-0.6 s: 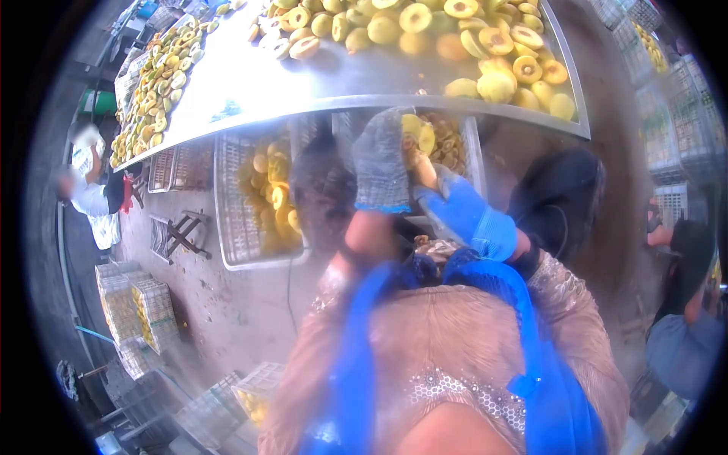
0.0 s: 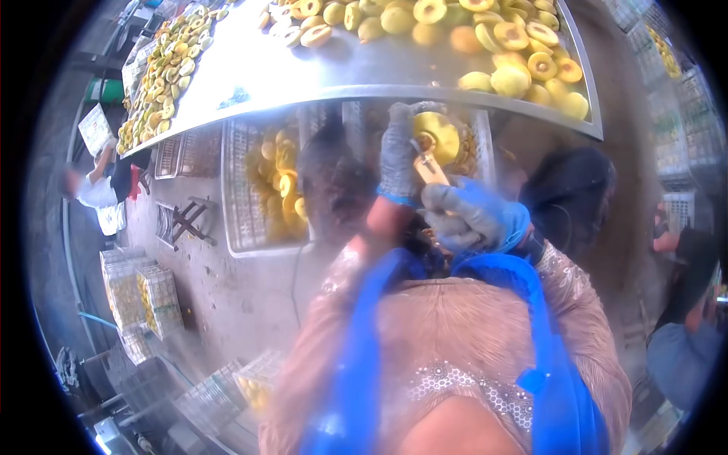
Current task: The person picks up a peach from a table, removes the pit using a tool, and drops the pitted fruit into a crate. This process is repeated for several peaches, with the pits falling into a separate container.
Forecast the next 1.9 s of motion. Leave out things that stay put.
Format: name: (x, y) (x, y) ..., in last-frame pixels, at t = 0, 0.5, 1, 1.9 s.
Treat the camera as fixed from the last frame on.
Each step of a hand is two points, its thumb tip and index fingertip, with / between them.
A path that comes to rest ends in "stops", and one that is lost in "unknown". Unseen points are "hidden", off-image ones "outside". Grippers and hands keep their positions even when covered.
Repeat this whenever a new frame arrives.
wooden-handled pitting tool: (430, 171) (434, 174) (469, 162) (454, 130)
yellow peach half: (436, 136) (307, 118) hidden hidden
yellow peach half: (474, 83) (474, 83) (491, 76) (419, 89)
left hand: (397, 105)/(437, 111) (319, 103)/(297, 96) (481, 81)/(485, 67) (372, 65)/(415, 70)
right hand: (435, 195)/(452, 206) (437, 192)/(445, 200) (465, 188)/(471, 193) (445, 168)/(444, 156)

